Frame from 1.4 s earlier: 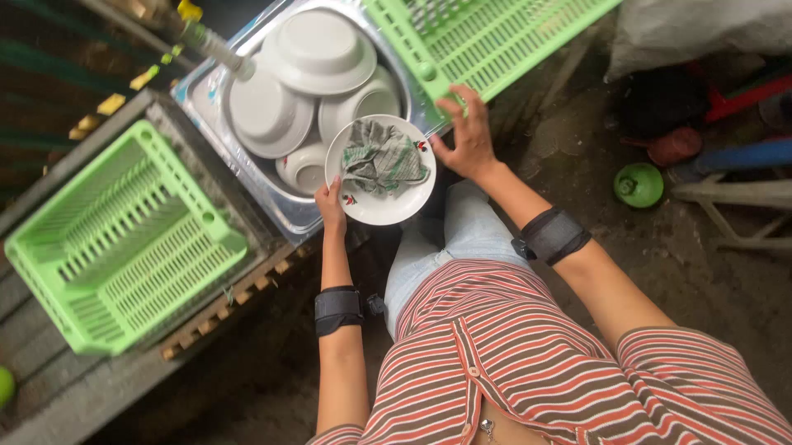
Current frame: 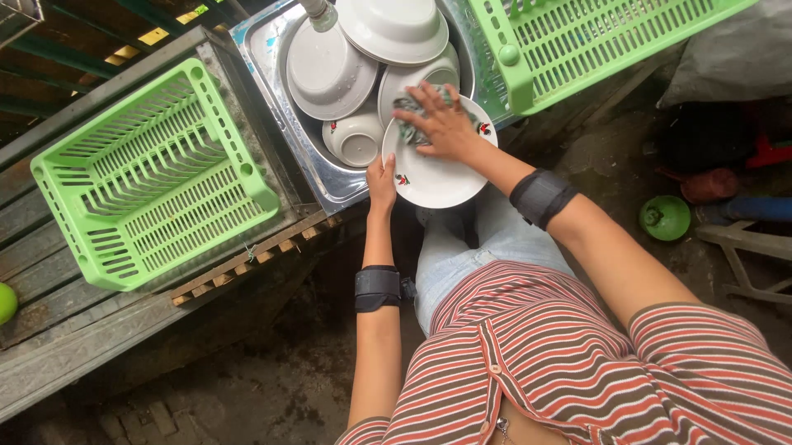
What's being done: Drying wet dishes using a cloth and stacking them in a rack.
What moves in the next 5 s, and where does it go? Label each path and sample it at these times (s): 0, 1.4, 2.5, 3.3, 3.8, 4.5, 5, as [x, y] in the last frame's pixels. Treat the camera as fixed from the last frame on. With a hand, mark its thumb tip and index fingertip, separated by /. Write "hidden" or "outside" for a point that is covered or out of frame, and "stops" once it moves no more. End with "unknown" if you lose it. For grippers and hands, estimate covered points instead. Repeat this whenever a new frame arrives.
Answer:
white deep plate with rooster motif: [439, 151] [444, 137] [452, 192] [451, 185] [453, 188] [456, 193] [450, 201]
grey-green checked dish cloth: [422, 114] [405, 153] [418, 169] [411, 172] [414, 173] [438, 146] [442, 157]
left hand: [391, 154]/[396, 156] [391, 148]/[393, 141] [408, 206]/[407, 182] [409, 206]/[399, 186] [409, 208]/[404, 190] [419, 219]/[411, 173] [425, 221]/[399, 169]
right hand: [417, 147]/[393, 111] [415, 173]/[411, 142] [436, 201]/[397, 157] [494, 94]/[519, 46] [489, 106]/[526, 56] [405, 153]/[408, 139] [405, 169]/[413, 163]

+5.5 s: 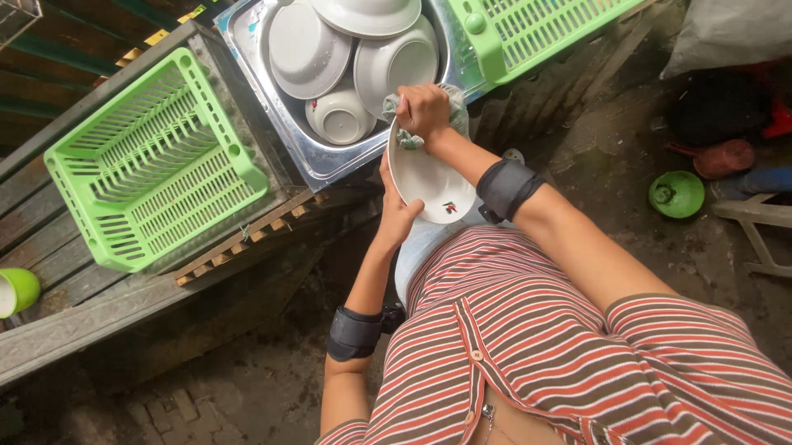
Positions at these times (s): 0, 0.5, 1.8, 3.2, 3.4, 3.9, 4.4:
white deep plate with rooster motif: [432, 164] [428, 164] [365, 141] [421, 160] [407, 164] [432, 173] [394, 168]
grey-green checked dish cloth: [427, 115] [427, 108] [440, 152] [406, 153] [406, 204] [407, 145] [443, 184]
left hand: [419, 202]/[389, 148] [422, 212]/[390, 146] [367, 195]/[347, 162] [356, 176]/[384, 160] [338, 180]/[367, 161] [365, 180]/[393, 164] [333, 190]/[355, 171]
right hand: [400, 99]/[403, 101] [417, 84]/[413, 87] [425, 124]/[442, 114] [385, 155]/[385, 132] [386, 210]/[383, 194] [391, 151]/[386, 130] [425, 200]/[414, 182]

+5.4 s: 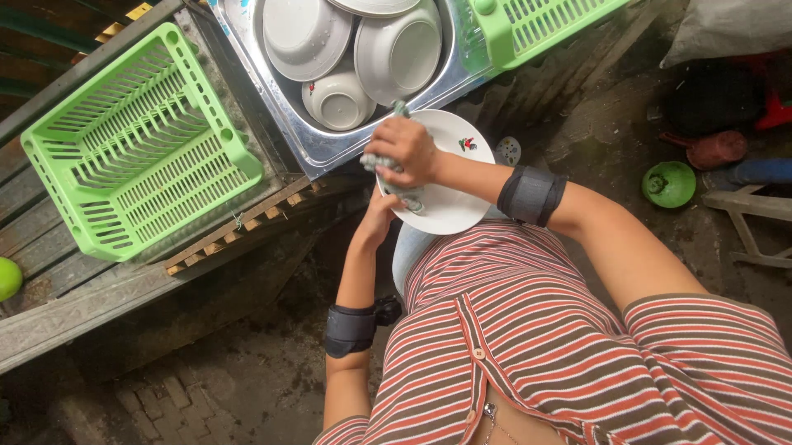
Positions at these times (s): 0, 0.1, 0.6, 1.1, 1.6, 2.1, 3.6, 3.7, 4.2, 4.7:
white deep plate with rooster motif: [437, 172] [435, 173] [432, 171] [433, 162] [437, 166] [444, 166] [397, 146] [386, 141] [368, 168] [386, 171]
grey-green checked dish cloth: [394, 167] [395, 163] [394, 164] [407, 121] [411, 125] [396, 169] [444, 135] [442, 137] [473, 176] [370, 156]
left hand: [397, 201]/[396, 168] [396, 202]/[399, 165] [398, 197]/[399, 166] [422, 208]/[394, 148] [419, 212]/[393, 147] [414, 204]/[408, 166] [375, 188]/[355, 168] [353, 181]/[342, 165] [330, 183]/[327, 159] [339, 166]/[356, 154]
right hand: [380, 167]/[371, 149] [387, 163]/[376, 146] [388, 169]/[377, 150] [397, 122]/[398, 102] [409, 103]/[410, 93] [390, 176]/[383, 151] [433, 115]/[445, 98] [434, 111]/[448, 100] [446, 187]/[440, 173] [350, 141]/[354, 89]

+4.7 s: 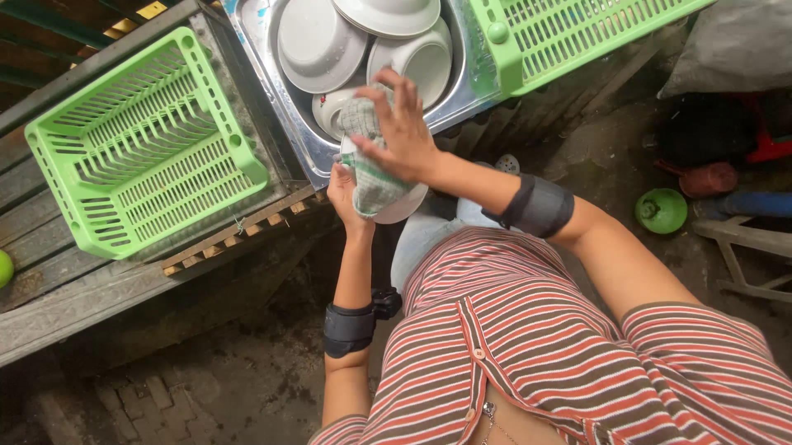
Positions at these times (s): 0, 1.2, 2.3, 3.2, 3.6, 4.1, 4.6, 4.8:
white deep plate with rooster motif: [386, 173] [394, 177] [415, 186] [434, 179] [428, 180] [430, 177] stops
grey-green checked dish cloth: [372, 156] [391, 137] [401, 148] [423, 136] [416, 126] [439, 111] [409, 163] [426, 123]
left hand: [340, 165]/[357, 155] [360, 175]/[372, 180] [417, 191]/[405, 182] [433, 195]/[420, 160] [430, 188]/[414, 170] [431, 192]/[418, 177] [444, 184]/[422, 154] [437, 191]/[425, 183]
right hand: [353, 141]/[361, 90] [382, 124]/[379, 103] [378, 127]/[384, 122] [404, 116]/[419, 115] [394, 107]/[401, 109] [424, 91]/[416, 96] [385, 142]/[394, 134] [408, 106]/[413, 105]

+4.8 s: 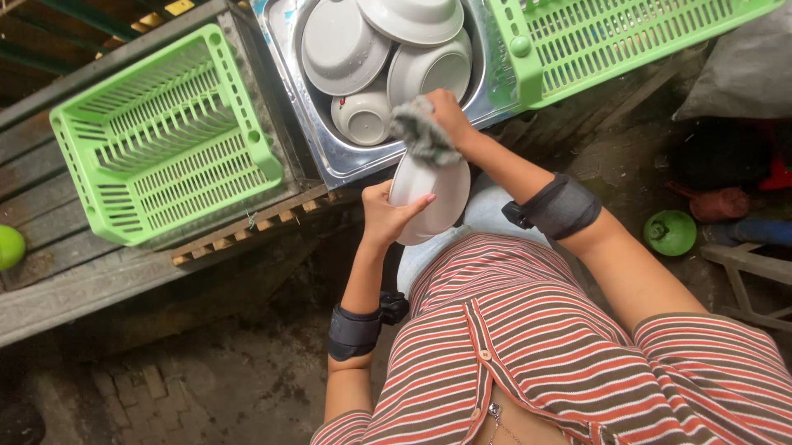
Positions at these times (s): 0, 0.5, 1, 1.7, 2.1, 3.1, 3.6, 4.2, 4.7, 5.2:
white deep plate with rooster motif: [429, 187] [389, 162] [401, 163] [403, 174] [409, 183] [386, 177] [384, 192] [383, 182] [365, 176] [362, 173]
grey-green checked dish cloth: [424, 131] [454, 121] [381, 163] [438, 120] [421, 220] [419, 179] [413, 221] [404, 225] [360, 175] [355, 169]
left hand: [431, 196]/[420, 188] [359, 172]/[359, 166] [344, 171]/[365, 158] [340, 183]/[362, 170] [334, 172]/[387, 167] [387, 233]/[363, 192] [384, 248]/[359, 209] [370, 238]/[359, 201] [310, 206]/[334, 179] [297, 203]/[324, 173]
right hand: [408, 114]/[413, 113] [436, 92]/[438, 87] [380, 209]/[361, 181] [431, 125]/[429, 107] [428, 214]/[418, 196] [421, 192]/[400, 181] [418, 230]/[399, 222] [410, 235]/[393, 229] [364, 173]/[340, 129] [380, 119]/[371, 132]

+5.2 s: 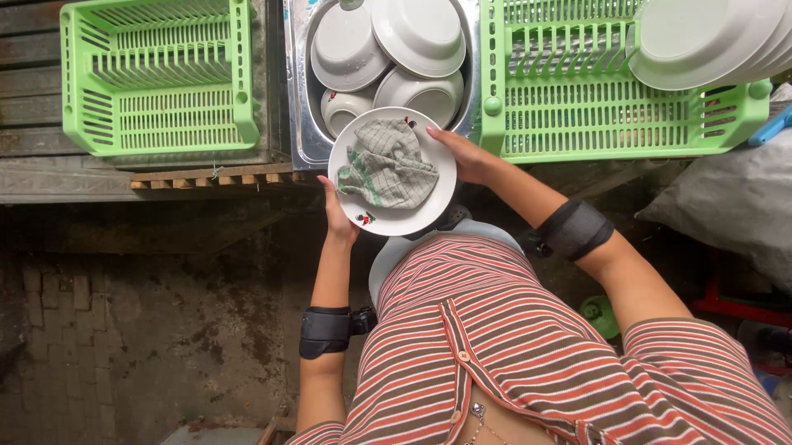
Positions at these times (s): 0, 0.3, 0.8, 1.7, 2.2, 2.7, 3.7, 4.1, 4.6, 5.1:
white deep plate with rooster motif: [392, 171] [399, 164] [401, 180] [418, 174] [396, 169] [397, 175] [407, 170] [401, 179] [407, 168] [432, 145]
grey-green checked dish cloth: [387, 164] [403, 158] [395, 150] [374, 159] [441, 195] [433, 183] [423, 227] [352, 194] [420, 196] [340, 177]
left hand: [322, 176]/[356, 158] [407, 175]/[388, 140] [425, 167]/[409, 134] [409, 165]/[392, 135] [454, 188]/[444, 161] [445, 177]/[433, 151] [442, 214]/[444, 196] [383, 181]/[365, 165] [445, 192]/[439, 168] [361, 167]/[346, 148]
right hand: [428, 127]/[412, 137] [440, 122]/[422, 125] [430, 127]/[418, 142] [443, 124]/[454, 153] [430, 111]/[417, 134] [438, 116]/[417, 135] [441, 112]/[424, 133] [426, 124]/[423, 150] [443, 114]/[430, 133] [483, 95]/[460, 113]

